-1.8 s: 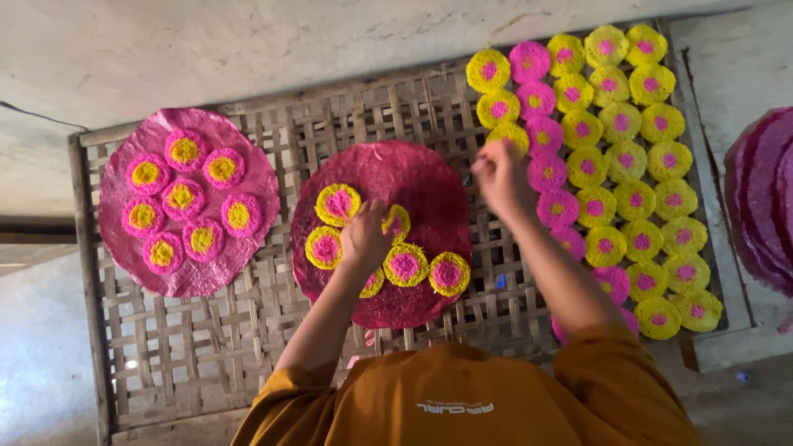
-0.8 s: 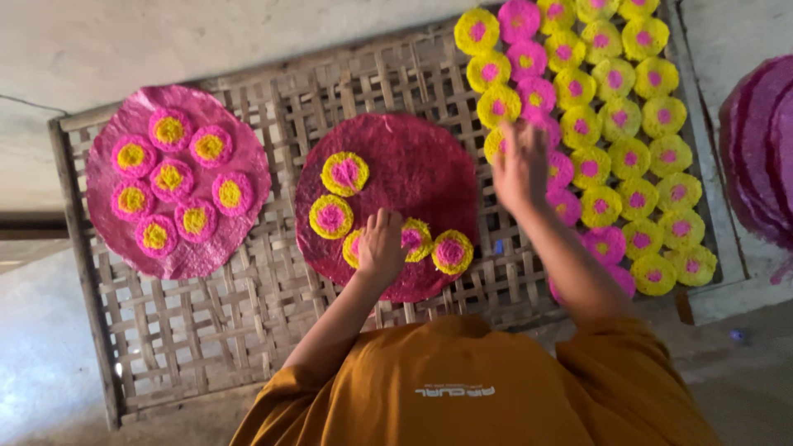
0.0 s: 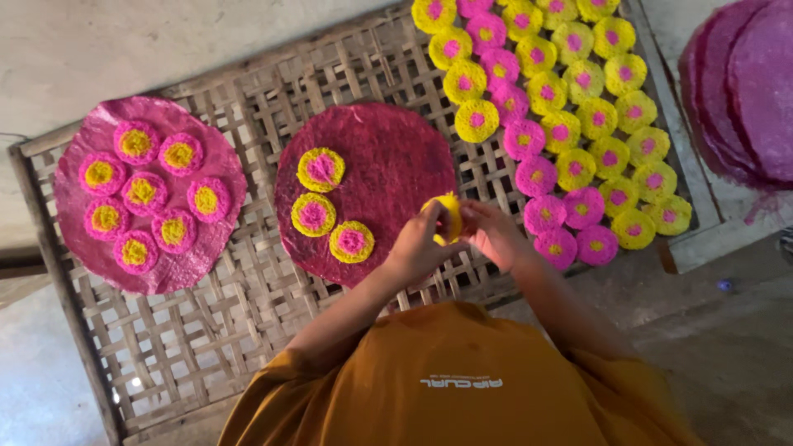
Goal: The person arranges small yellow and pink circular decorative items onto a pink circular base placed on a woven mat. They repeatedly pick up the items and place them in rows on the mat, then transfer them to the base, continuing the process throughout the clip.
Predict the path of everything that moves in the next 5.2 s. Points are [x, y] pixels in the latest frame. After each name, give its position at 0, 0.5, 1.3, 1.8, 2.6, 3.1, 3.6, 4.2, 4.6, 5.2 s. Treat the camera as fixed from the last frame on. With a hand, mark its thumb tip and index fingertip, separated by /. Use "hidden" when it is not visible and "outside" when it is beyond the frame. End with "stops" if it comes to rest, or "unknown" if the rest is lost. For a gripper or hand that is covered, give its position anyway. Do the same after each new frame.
dark red round sheet: [365, 193] [365, 193] [365, 193] [365, 193] [410, 218] [375, 210] [363, 206] [367, 202] [340, 198] [365, 184]
yellow disc with pink center: [444, 219] [480, 163] stops
yellow disc with pink center: [438, 237] [436, 238] [465, 273] [490, 202] [496, 204] stops
yellow disc with pink center: [321, 170] [321, 170] [321, 170] [321, 170] [381, 204] [489, 238] [501, 228] [492, 234] stops
yellow disc with pink center: [313, 214] [313, 214] [313, 214] [313, 214] [313, 214] [313, 214] [313, 214] [459, 251] [498, 257] [533, 274]
yellow disc with pink center: [352, 242] [352, 242] [352, 242] [352, 242] [352, 242] [352, 242] [352, 242] [352, 242] [352, 242] [416, 232]
left hand: [456, 242]/[442, 220] [434, 241]/[426, 211] [472, 267]/[458, 250] [368, 204]/[359, 191] [346, 212]/[353, 208] [286, 218]/[292, 211] [302, 247]/[306, 240] [313, 250]/[320, 241] [301, 264]/[299, 258] [364, 248]/[372, 228]
right hand: [474, 210]/[458, 209] [487, 160]/[496, 148] [486, 249]/[474, 248] [492, 201]/[498, 191] [376, 220]/[381, 201] [497, 234]/[502, 226] [492, 221]/[511, 208] [470, 250]/[467, 246] [497, 254]/[512, 238] [416, 234]/[410, 227]

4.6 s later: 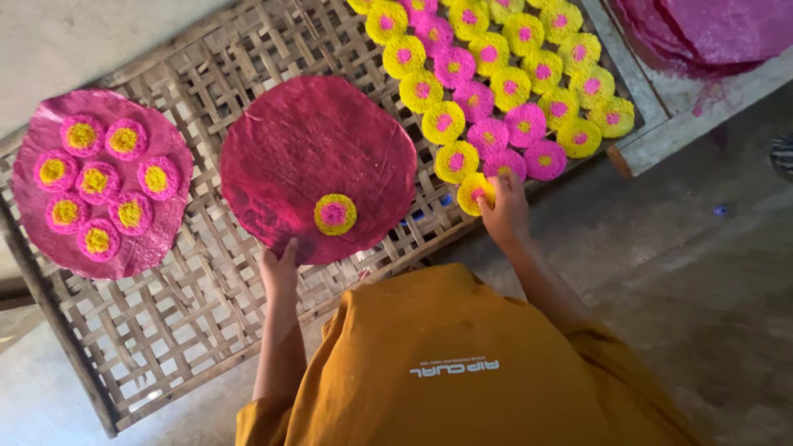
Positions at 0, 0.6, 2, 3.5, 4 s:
dark red round sheet: [318, 168] [329, 145] [331, 163] [737, 2] hidden
pink round sheet: [103, 183] [103, 183] [103, 183] [103, 183] [156, 175]
yellow disc with pink center: [477, 195] [501, 204] stops
yellow disc with pink center: [335, 214] [375, 189] outside stops
left hand: [290, 238]/[288, 233] [342, 206]/[347, 186] [305, 227]/[312, 215] [286, 181]/[269, 171] [268, 179]/[256, 176]
right hand: [480, 196]/[491, 176] [392, 186]/[386, 180] [328, 44]/[327, 24] [750, 49]/[774, 37] [568, 119]/[584, 100]

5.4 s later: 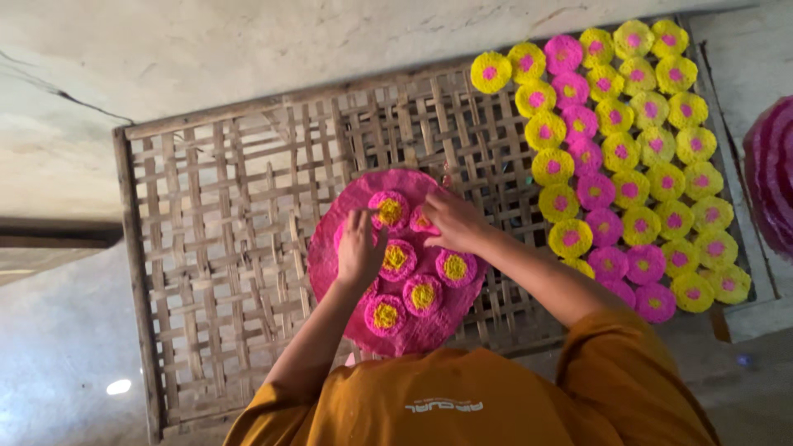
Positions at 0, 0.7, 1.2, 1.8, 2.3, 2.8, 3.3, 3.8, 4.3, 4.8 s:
pink round sheet: [396, 263] [396, 263] [406, 266] [413, 258] [411, 263] [399, 244] [396, 239] [396, 239] [391, 244] [389, 240]
pink disc with yellow center: [425, 218] [501, 107] stops
pink disc with yellow center: [389, 211] [389, 211] [396, 210] [403, 208] [410, 214] [434, 197] [508, 139] [516, 134] stops
pink disc with yellow center: [395, 259] [395, 259] [395, 259] [395, 259] [395, 259] [395, 259] [395, 259] [400, 244] [369, 270] [510, 182]
left hand: [388, 233]/[379, 215] [384, 212]/[369, 191] [410, 214]/[393, 195] [355, 213]/[347, 203] [369, 211]/[369, 201] [344, 196]/[343, 186] [405, 233]/[406, 209] [394, 240]/[396, 220] [371, 267]/[368, 253] [450, 245]/[444, 217]
right hand: [424, 230]/[433, 216] [505, 106]/[513, 93] [400, 237]/[413, 221] [408, 215]/[414, 208] [403, 218]/[415, 207] [450, 193]/[448, 190] [514, 132]/[520, 124] [413, 211]/[408, 196] [416, 215]/[412, 207] [520, 172]/[514, 169]

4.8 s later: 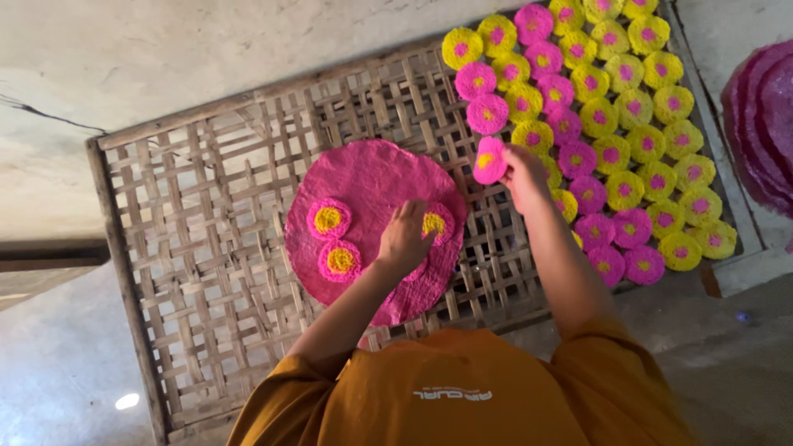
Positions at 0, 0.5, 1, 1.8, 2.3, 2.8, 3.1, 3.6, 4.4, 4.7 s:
pink disc with yellow center: [489, 161] [495, 144] stops
pink disc with yellow center: [435, 224] [437, 223] [443, 254] [507, 179] [514, 177] stops
pink disc with yellow center: [414, 265] [414, 265] [414, 265] [414, 265] [415, 265] [408, 288] [467, 237] [524, 198] stops
pink disc with yellow center: [369, 288] [369, 288] [369, 288] [369, 288] [369, 288] [369, 288] [369, 288] [386, 285] [421, 273] [506, 243]
left hand: [436, 230]/[428, 202] [435, 223]/[424, 202] [436, 269]/[439, 253] [413, 264]/[409, 234] [407, 259]/[407, 239] [419, 286]/[413, 273] [444, 259]/[435, 240] [376, 273]/[385, 254] [385, 287]/[381, 265] [375, 265]/[363, 241]
right hand: [503, 151]/[498, 149] [495, 147]/[509, 123] [446, 196]/[442, 178] [507, 176]/[514, 175] [434, 227]/[422, 211] [444, 228]/[439, 226] [482, 238]/[476, 227] [529, 196]/[543, 184] [416, 241]/[407, 247] [503, 232]/[507, 220]

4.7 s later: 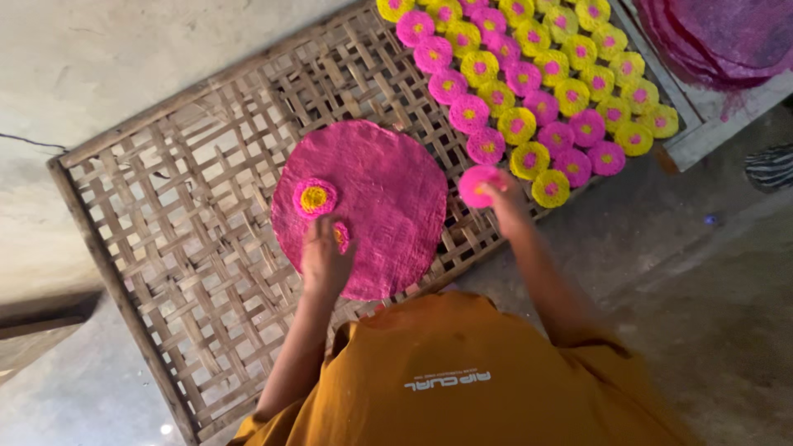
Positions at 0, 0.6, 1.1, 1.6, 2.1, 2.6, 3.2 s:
pink round sheet: [359, 209] [359, 209] [366, 209] [376, 204] [382, 203] [401, 212] [386, 239]
pink disc with yellow center: [481, 186] [503, 180] stops
pink disc with yellow center: [337, 237] [341, 240] [361, 280] [440, 222] [536, 200] [517, 219] [517, 219]
pink disc with yellow center: [315, 197] [315, 197] [315, 197] [315, 197] [315, 197] [359, 153] [402, 112]
left hand: [359, 240]/[342, 218] [338, 243]/[325, 229] [367, 289]/[363, 275] [443, 255]/[441, 236] [312, 226]/[293, 207] [347, 220]/[350, 217] [310, 257]/[311, 244]
right hand: [478, 184]/[480, 173] [421, 195]/[416, 170] [373, 223]/[363, 209] [451, 224]/[441, 221] [535, 202]/[544, 196] [415, 222]/[415, 202] [411, 107]/[406, 103]

